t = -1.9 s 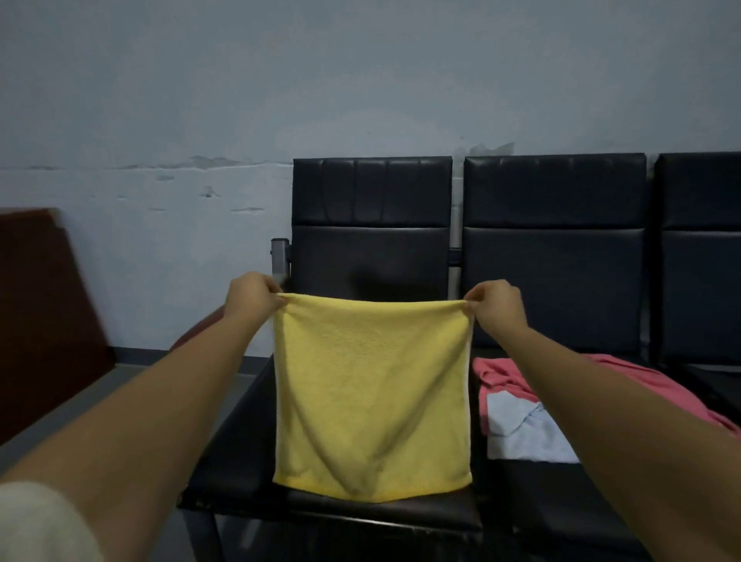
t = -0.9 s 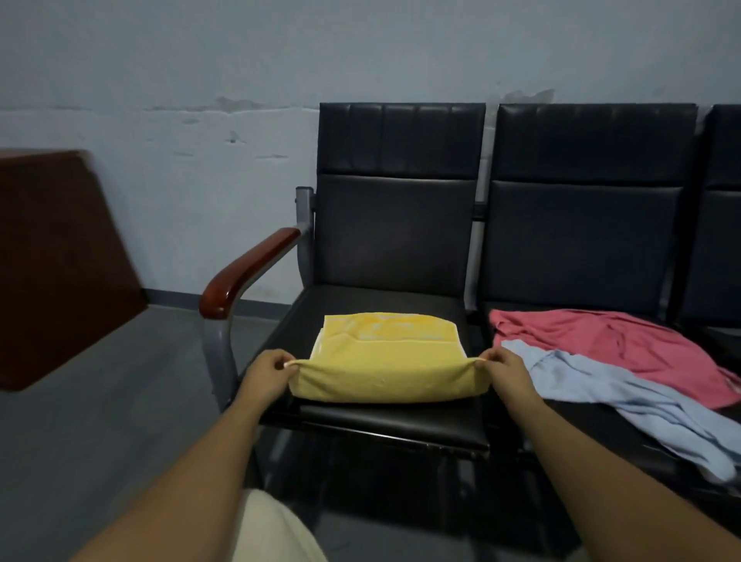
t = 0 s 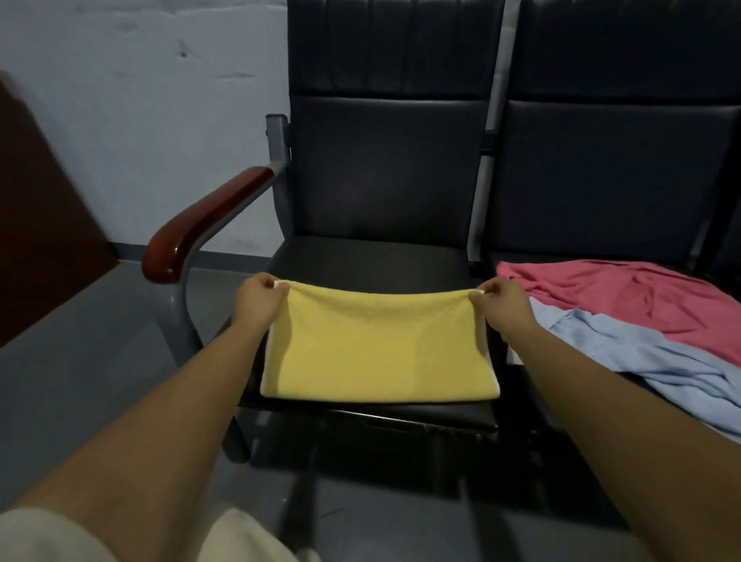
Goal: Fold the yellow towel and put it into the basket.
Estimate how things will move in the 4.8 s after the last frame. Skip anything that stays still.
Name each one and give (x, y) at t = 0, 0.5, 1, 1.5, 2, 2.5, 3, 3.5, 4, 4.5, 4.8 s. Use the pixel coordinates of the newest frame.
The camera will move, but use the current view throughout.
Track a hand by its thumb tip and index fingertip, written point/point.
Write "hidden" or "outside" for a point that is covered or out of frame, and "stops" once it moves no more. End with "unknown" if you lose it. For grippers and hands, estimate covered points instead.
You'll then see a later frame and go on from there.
yellow towel: (380, 345) (377, 338) (376, 340) (375, 348) (396, 350) (407, 348) (396, 348) (360, 350) (392, 354) (343, 318) (219, 288)
left hand: (283, 282)/(285, 285) (292, 293)/(293, 295) (302, 333)/(281, 342) (299, 334)/(285, 331) (355, 315)/(354, 315) (371, 364)/(356, 317) (337, 343)/(329, 342) (360, 302)/(355, 314) (373, 329)/(362, 341) (340, 294)/(336, 298) (221, 257)/(218, 251)
right hand: (475, 292)/(475, 293) (462, 295)/(462, 296) (352, 370)/(359, 339) (352, 375)/(354, 346) (367, 333)/(371, 344) (377, 345)/(382, 318) (364, 355)/(363, 334) (380, 288)/(359, 319) (416, 344)/(413, 335) (371, 288)/(364, 301) (260, 242)/(265, 258)

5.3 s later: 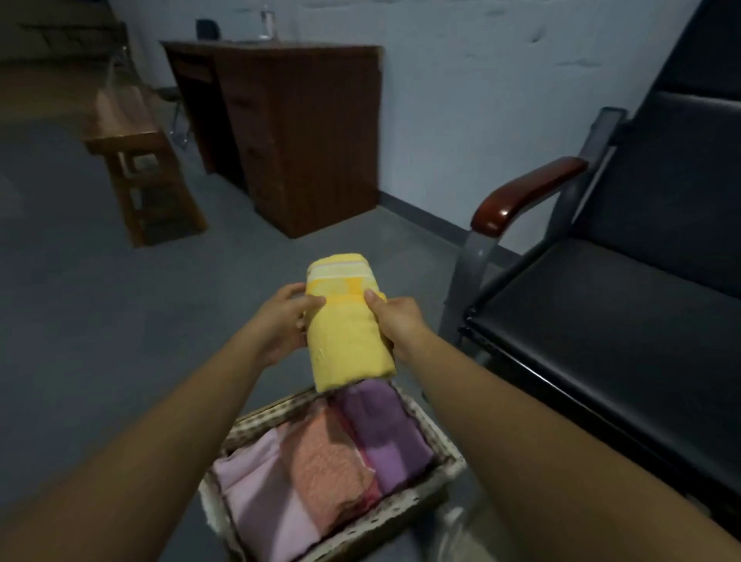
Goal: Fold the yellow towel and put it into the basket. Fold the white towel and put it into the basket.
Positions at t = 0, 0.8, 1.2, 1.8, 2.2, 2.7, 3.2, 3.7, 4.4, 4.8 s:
yellow towel: (347, 322) (255, 484) (265, 493) (264, 512) hidden hidden hidden hidden hidden hidden
left hand: (326, 302)/(319, 291) (265, 487)/(238, 455) (292, 508)/(272, 442) (390, 302)/(376, 283) outside outside outside outside outside outside
right hand: (362, 291)/(369, 314) (293, 457)/(290, 445) (316, 459)/(301, 426) (462, 288)/(476, 269) outside outside outside outside outside outside

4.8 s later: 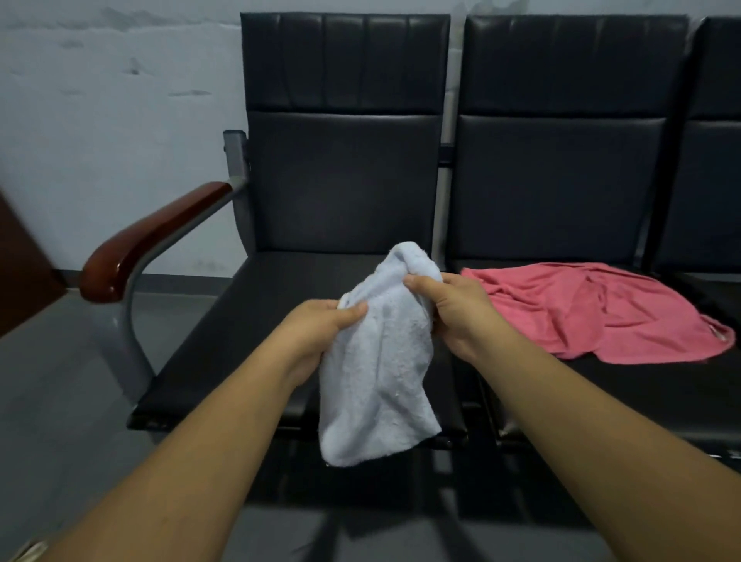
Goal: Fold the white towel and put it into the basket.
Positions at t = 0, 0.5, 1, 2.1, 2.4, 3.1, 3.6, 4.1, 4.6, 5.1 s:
white towel: (380, 359) (383, 374) (391, 361) (374, 363) (369, 365) (391, 342) (398, 246) (382, 346) (365, 302) (357, 160)
left hand: (370, 308)/(375, 321) (389, 298)/(376, 299) (392, 285)/(374, 277) (318, 272)/(309, 272) (311, 272)/(303, 272) (314, 266)/(327, 263) (257, 105)/(259, 140) (227, 173)/(228, 159) (253, 144)/(260, 150) (208, 118)/(223, 100)
right hand: (403, 282)/(402, 287) (412, 318)/(412, 305) (404, 294)/(394, 313) (424, 324)/(415, 331) (446, 287)/(441, 302) (471, 256)/(457, 265) (554, 103)/(533, 126) (526, 164)/(531, 145) (470, 150)/(468, 141) (483, 114)/(479, 118)

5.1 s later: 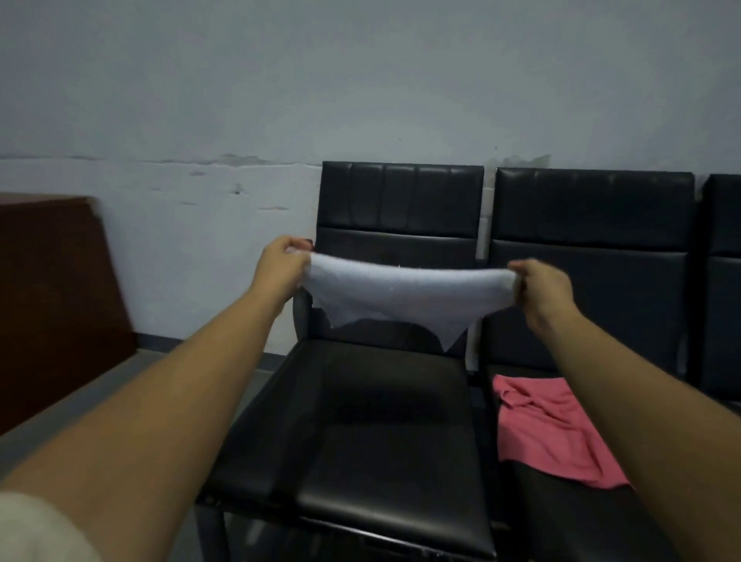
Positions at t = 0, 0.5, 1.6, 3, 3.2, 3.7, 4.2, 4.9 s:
white towel: (408, 297) (384, 443) (385, 467) (387, 472) (390, 474) (389, 479) (385, 456) (397, 348)
left hand: (304, 261)/(316, 250) (285, 479)/(283, 483) (338, 426)/(332, 428) (348, 366)/(347, 367) (350, 375)/(350, 377) (351, 382)/(351, 382) (338, 366)/(335, 364) (321, 324)/(319, 329)
right hand: (508, 267)/(504, 268) (478, 485)/(490, 495) (425, 441)/(436, 435) (446, 376)/(445, 380) (449, 379)/(451, 383) (445, 389)/(449, 381) (446, 366)/(449, 373) (495, 339)/(488, 335)

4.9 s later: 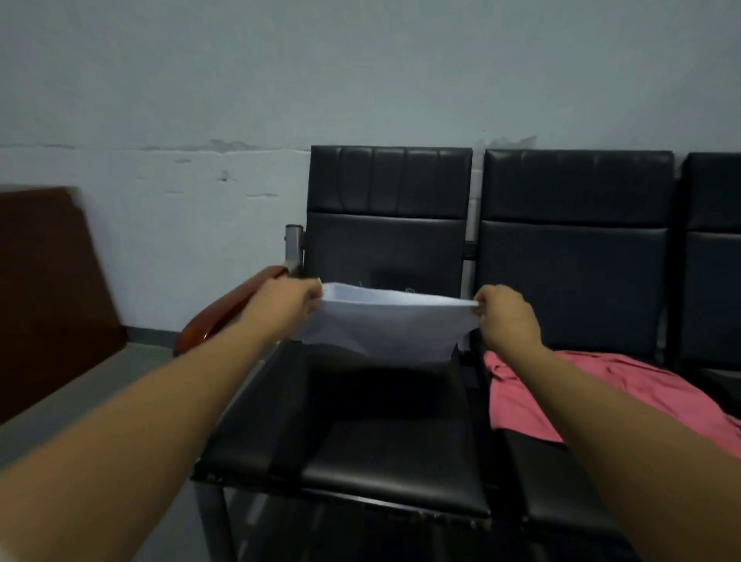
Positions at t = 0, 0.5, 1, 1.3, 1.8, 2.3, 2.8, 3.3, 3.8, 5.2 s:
white towel: (391, 323) (386, 426) (384, 467) (385, 453) (378, 452) (382, 450) (391, 446) (404, 446) (402, 445) (368, 427)
left hand: (316, 302)/(314, 307) (304, 418)/(304, 425) (305, 439)/(304, 442) (310, 404)/(302, 406) (309, 420)/(274, 405) (299, 446)/(286, 445) (370, 379)/(360, 392) (356, 417)/(341, 435) (347, 420)/(343, 429) (363, 397)/(360, 398)
right hand: (486, 311)/(479, 309) (471, 419)/(467, 422) (468, 447)/(469, 450) (458, 402)/(467, 411) (375, 438)/(383, 420) (360, 450)/(364, 425) (384, 392)/(371, 416) (391, 428)/(398, 417) (381, 447)/(379, 434) (388, 403)/(379, 412)

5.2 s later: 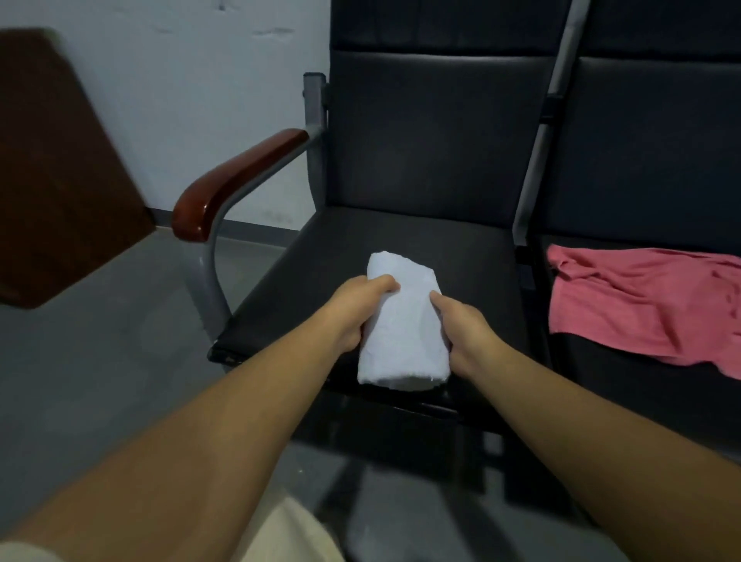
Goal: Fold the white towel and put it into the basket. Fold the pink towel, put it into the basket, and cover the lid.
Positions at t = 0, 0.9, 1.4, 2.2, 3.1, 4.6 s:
white towel: (404, 322) outside outside (97, 536) (112, 551) hidden
pink towel: (651, 305) (651, 305) (651, 305) (651, 305) (651, 305) (734, 305)
left hand: (399, 287)/(395, 289) outside outside (123, 537)/(99, 521) (86, 421)/(73, 412) (614, 321)/(612, 321)
right hand: (430, 296)/(417, 305) outside outside (167, 487)/(139, 473) (135, 381)/(166, 348) (702, 303)/(695, 302)

